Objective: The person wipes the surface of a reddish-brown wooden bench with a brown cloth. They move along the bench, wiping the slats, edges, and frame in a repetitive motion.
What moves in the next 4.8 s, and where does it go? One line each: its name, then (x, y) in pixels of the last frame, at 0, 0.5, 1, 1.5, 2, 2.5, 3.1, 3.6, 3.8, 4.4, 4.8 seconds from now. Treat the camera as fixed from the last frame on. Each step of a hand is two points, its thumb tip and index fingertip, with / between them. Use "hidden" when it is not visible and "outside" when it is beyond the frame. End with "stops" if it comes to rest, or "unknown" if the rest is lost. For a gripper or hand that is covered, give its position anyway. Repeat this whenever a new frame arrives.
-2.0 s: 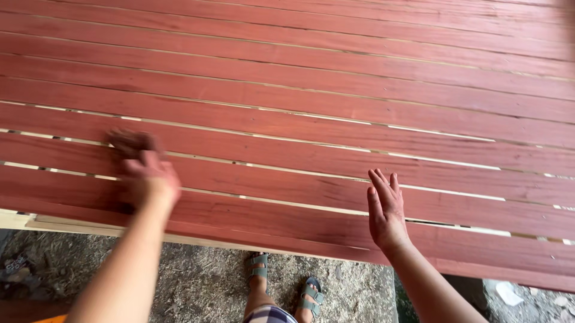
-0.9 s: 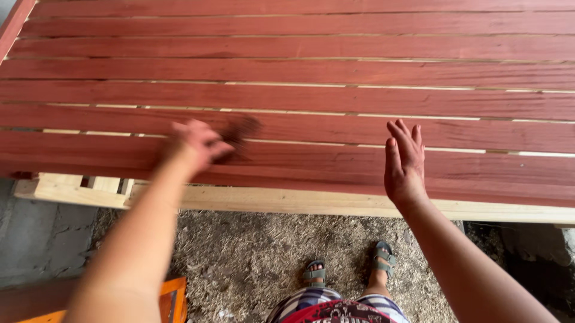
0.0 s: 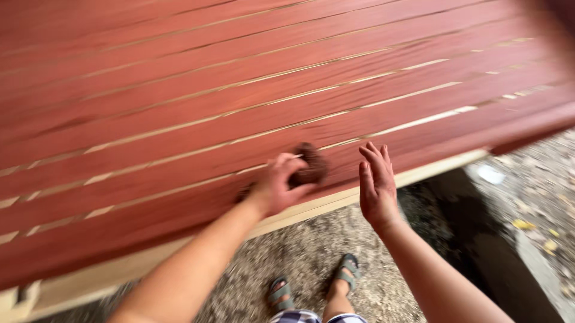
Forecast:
brown cloth: (298, 170) (406, 155) (483, 138) outside (522, 139) (379, 145) (556, 99) (488, 121) (430, 132) (232, 169) (64, 199)
left hand: (314, 190)/(305, 167) (390, 179)/(411, 158) (462, 159)/(489, 142) outside (502, 146)/(521, 133) (367, 161)/(385, 144) (546, 121)/(564, 104) (466, 143)/(478, 127) (418, 153)/(426, 136) (225, 186)/(225, 168) (51, 210)/(36, 200)
right hand: (364, 166)/(362, 151) (450, 156)/(456, 143) (496, 152)/(508, 142) (563, 185)/(574, 183) (536, 179)/(553, 171) (494, 130)/(517, 117) (519, 130)/(549, 120) (500, 119)/(519, 105) (451, 126)/(461, 110) (270, 151)/(271, 135) (173, 173)/(176, 156)

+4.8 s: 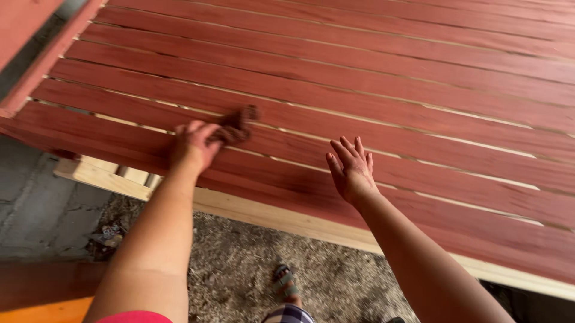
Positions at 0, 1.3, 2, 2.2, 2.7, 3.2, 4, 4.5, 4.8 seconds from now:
brown cloth: (229, 130) (254, 89) (157, 78) (224, 72) (107, 39) (162, 54) (199, 23) (169, 45) (236, 70)
left hand: (218, 134)/(212, 121) (244, 100)/(247, 87) (191, 86)/(177, 67) (219, 84)/(224, 72) (121, 53)/(113, 45) (150, 44)/(145, 52) (199, 26)/(201, 27) (192, 45)/(189, 43) (229, 86)/(232, 79)
right hand: (330, 157)/(334, 141) (269, 81)/(272, 73) (249, 85)/(262, 71) (252, 85)/(265, 71) (248, 84)/(264, 70) (249, 83)/(264, 69) (253, 91)/(268, 74) stops

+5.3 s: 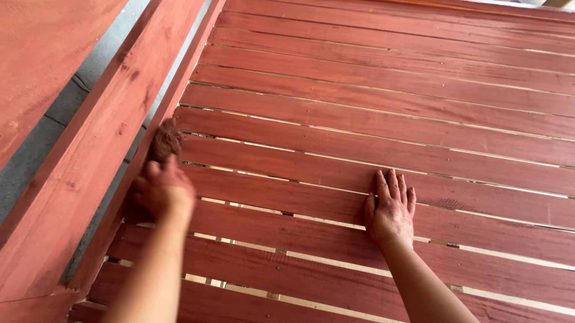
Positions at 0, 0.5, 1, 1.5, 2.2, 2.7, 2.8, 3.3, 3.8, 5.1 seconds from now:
brown cloth: (162, 154) (297, 207) (178, 236) (176, 234) (120, 286) outside outside outside outside outside
left hand: (187, 172)/(176, 161) (290, 224)/(287, 215) (209, 242)/(202, 212) (181, 236)/(161, 228) (121, 266)/(113, 249) outside outside outside outside outside
right hand: (371, 194)/(381, 169) (372, 190)/(382, 166) (367, 182)/(378, 159) (363, 175)/(372, 153) (314, 174)/(315, 159) outside/(150, 316) (150, 308)/(141, 295) (121, 277)/(101, 269) (125, 280)/(109, 276) (9, 234)/outside

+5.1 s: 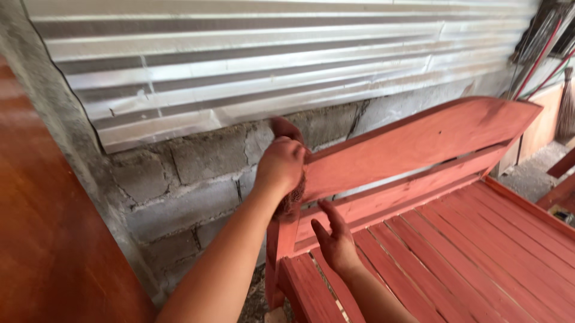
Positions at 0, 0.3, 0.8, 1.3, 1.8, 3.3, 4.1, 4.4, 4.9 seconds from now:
brown cloth: (290, 170) (294, 182) (292, 177) (328, 161) (330, 172) (316, 225) (363, 220) (337, 219) (336, 261)
left hand: (301, 147)/(300, 148) (314, 152)/(309, 149) (319, 164)/(318, 155) (379, 139)/(379, 132) (333, 165)/(343, 133) (319, 239)/(336, 223) (382, 201)/(387, 181) (340, 219)/(348, 193) (339, 274)/(348, 249)
right hand: (315, 223)/(320, 203) (311, 210)/(313, 181) (316, 220)/(328, 194) (346, 227)/(356, 206) (329, 235)/(333, 220) (354, 252)/(358, 241) (372, 267)/(378, 256) (364, 268)/(369, 257) (376, 317)/(385, 301)

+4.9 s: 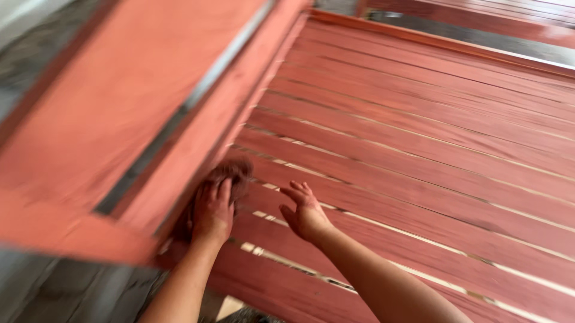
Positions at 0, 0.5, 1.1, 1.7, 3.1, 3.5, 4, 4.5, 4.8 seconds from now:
brown cloth: (220, 190) (298, 209) (299, 188) outside (421, 321) outside outside outside (376, 283)
left hand: (231, 200)/(223, 171) (310, 240)/(315, 212) (309, 206)/(317, 184) outside outside outside outside outside (354, 309)/(394, 280)
right hand: (282, 209)/(282, 190) (344, 205)/(354, 186) (382, 236)/(393, 222) outside outside outside outside outside outside

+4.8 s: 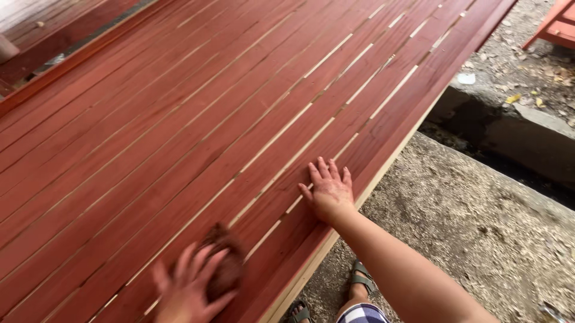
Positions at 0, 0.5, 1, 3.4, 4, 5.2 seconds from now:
brown cloth: (218, 265) (239, 222) (312, 137) outside (181, 201) (187, 180)
left hand: (231, 296)/(222, 248) (264, 230)/(249, 202) (338, 136)/(332, 116) (26, 315)/(7, 320) (206, 187)/(201, 167) (213, 157)/(201, 139)
right hand: (299, 183)/(310, 161) (313, 164)/(328, 143) (318, 167)/(336, 141) (229, 190)/(232, 160) stops

